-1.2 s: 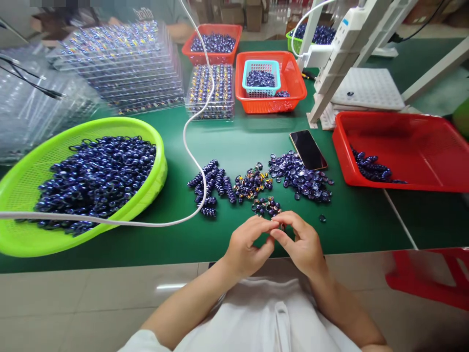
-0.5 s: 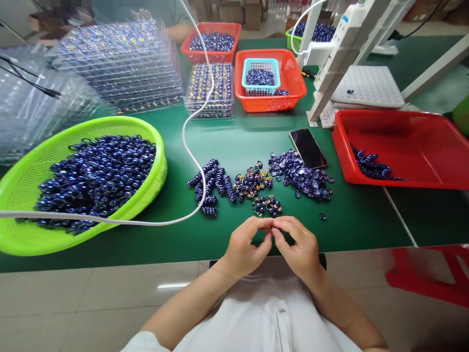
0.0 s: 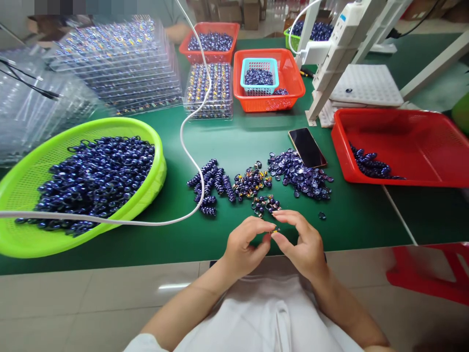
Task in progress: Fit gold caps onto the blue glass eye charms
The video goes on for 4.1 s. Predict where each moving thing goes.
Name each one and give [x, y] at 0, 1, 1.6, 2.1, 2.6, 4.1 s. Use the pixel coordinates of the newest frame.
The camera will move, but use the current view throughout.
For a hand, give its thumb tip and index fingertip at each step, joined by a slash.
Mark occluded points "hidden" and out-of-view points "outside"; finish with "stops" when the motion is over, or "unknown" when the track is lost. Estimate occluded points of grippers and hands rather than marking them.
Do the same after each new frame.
blue and gold eye charm: [276, 230] [272, 237] [271, 237] [272, 239] [267, 232] [271, 227]
left hand: [268, 236]/[276, 230] [234, 201]/[236, 196] [225, 211]/[234, 206] [233, 214]/[247, 207] [266, 226]/[267, 206] [271, 233]/[274, 224]
right hand: [276, 233]/[276, 223] [277, 233]/[277, 239] [275, 234]/[275, 238] [277, 234]/[277, 240] [273, 233]/[272, 236] [279, 226]/[278, 233]

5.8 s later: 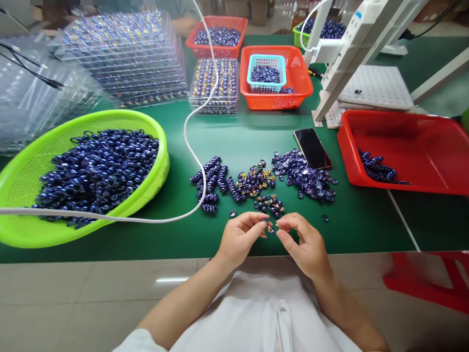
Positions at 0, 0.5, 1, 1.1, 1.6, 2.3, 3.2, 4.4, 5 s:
blue and gold eye charm: [269, 227] [268, 230] [274, 224] [274, 224] [271, 233] [276, 234] [276, 233] [274, 227] [271, 224]
small round blue cap: [325, 218] [325, 218] [325, 218] [325, 218] [325, 218] [325, 218] [325, 218] hidden [275, 221]
left hand: [269, 223]/[269, 220] [271, 226]/[271, 225] [274, 229]/[277, 221] [274, 230]/[277, 221] [273, 227]/[274, 226] [277, 233]/[277, 229] [273, 233]/[276, 229] [273, 224]/[273, 222] [273, 222]/[270, 217]
right hand: [280, 231]/[278, 226] [275, 235]/[269, 234] [280, 224]/[281, 230] [278, 223]/[281, 228] [282, 241]/[270, 243] [283, 234]/[279, 230] [283, 231]/[279, 231] [328, 219]/[322, 214] [275, 227]/[277, 221]

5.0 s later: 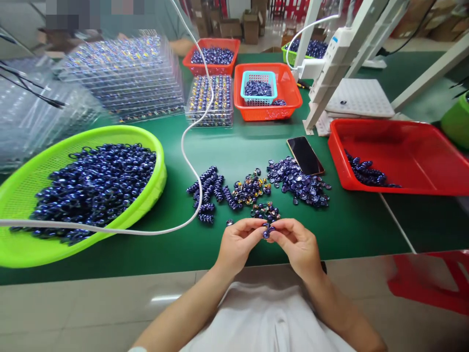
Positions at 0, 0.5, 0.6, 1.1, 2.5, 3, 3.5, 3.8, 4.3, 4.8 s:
blue and gold eye charm: [267, 232] [266, 232] [267, 232] [271, 232] [271, 232] [273, 238] [279, 239] [273, 243] [259, 245] hidden
left hand: [269, 229]/[266, 224] [263, 230]/[266, 224] [263, 230]/[266, 224] [265, 235]/[273, 229] [272, 235]/[273, 232] [273, 236]/[273, 239] [277, 245]/[274, 228] [279, 252]/[281, 235] [270, 256]/[268, 236] [123, 186]/[96, 174]
right hand: [271, 234]/[273, 228] [272, 233]/[272, 231] [273, 234]/[273, 232] [275, 231]/[273, 229] [277, 237]/[271, 231] [274, 243]/[268, 231] [279, 243]/[274, 240] [275, 246]/[273, 248] [265, 249]/[256, 243] [292, 219]/[286, 213]

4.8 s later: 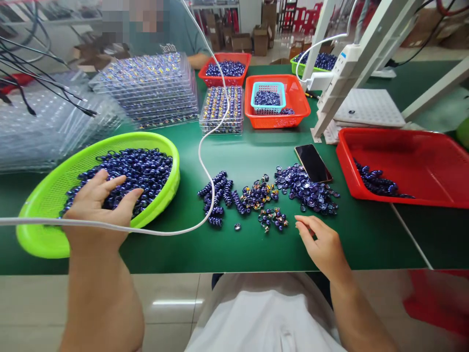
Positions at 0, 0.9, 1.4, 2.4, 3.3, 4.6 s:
blue and gold eye charm: hidden [291, 229] [287, 241] [278, 245] [270, 249] [279, 241]
left hand: [144, 189]/[122, 177] [276, 241]/[280, 223] [282, 245]/[283, 240] [275, 252]/[280, 247] [266, 240]/[271, 237] [279, 248]/[281, 238]
right hand: [300, 226]/[294, 220] [293, 232]/[293, 230] [287, 245]/[287, 243] [283, 249]/[280, 247] [279, 251]/[275, 255] [285, 243]/[288, 250]

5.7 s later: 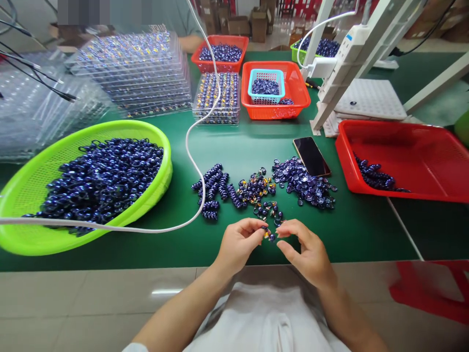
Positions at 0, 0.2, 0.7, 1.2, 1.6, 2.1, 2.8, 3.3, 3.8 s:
blue and gold eye charm: [270, 236] [272, 239] [276, 232] [273, 239] [276, 240] [277, 240] [278, 240] [278, 242] [282, 244]
left hand: [270, 231]/[268, 229] [273, 235]/[272, 233] [275, 236]/[279, 229] [278, 235]/[278, 236] [278, 235]/[278, 234] [279, 239]/[281, 233] [274, 240]/[283, 234] [274, 240]/[280, 236] [278, 242]/[283, 240]
right hand: [281, 242]/[279, 234] [279, 246]/[275, 240] [282, 236]/[279, 238] [284, 241]/[275, 239] [283, 250]/[273, 250] [286, 240]/[280, 236] [284, 237]/[280, 235] [284, 238]/[279, 239] [287, 238]/[282, 239]

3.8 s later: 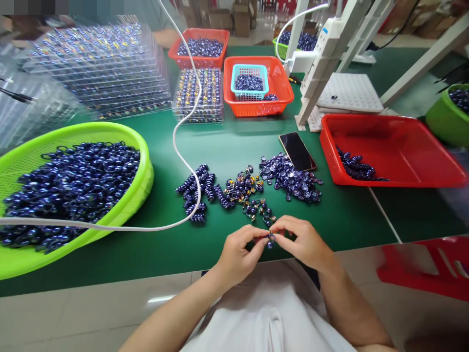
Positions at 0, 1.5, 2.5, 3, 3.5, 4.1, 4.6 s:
blue and gold eye charm: [270, 241] [258, 230] [264, 232] [265, 236] stops
left hand: [266, 239]/[271, 236] [259, 227]/[259, 225] [258, 234]/[265, 225] [260, 239]/[266, 230] [261, 237]/[268, 232] [264, 231]/[266, 233] [273, 250]/[270, 222]
right hand: [275, 234]/[271, 236] [270, 233]/[263, 229] [266, 229]/[264, 225] [265, 232]/[263, 229] [267, 233]/[261, 227] [270, 235]/[263, 225] [269, 242]/[261, 238]

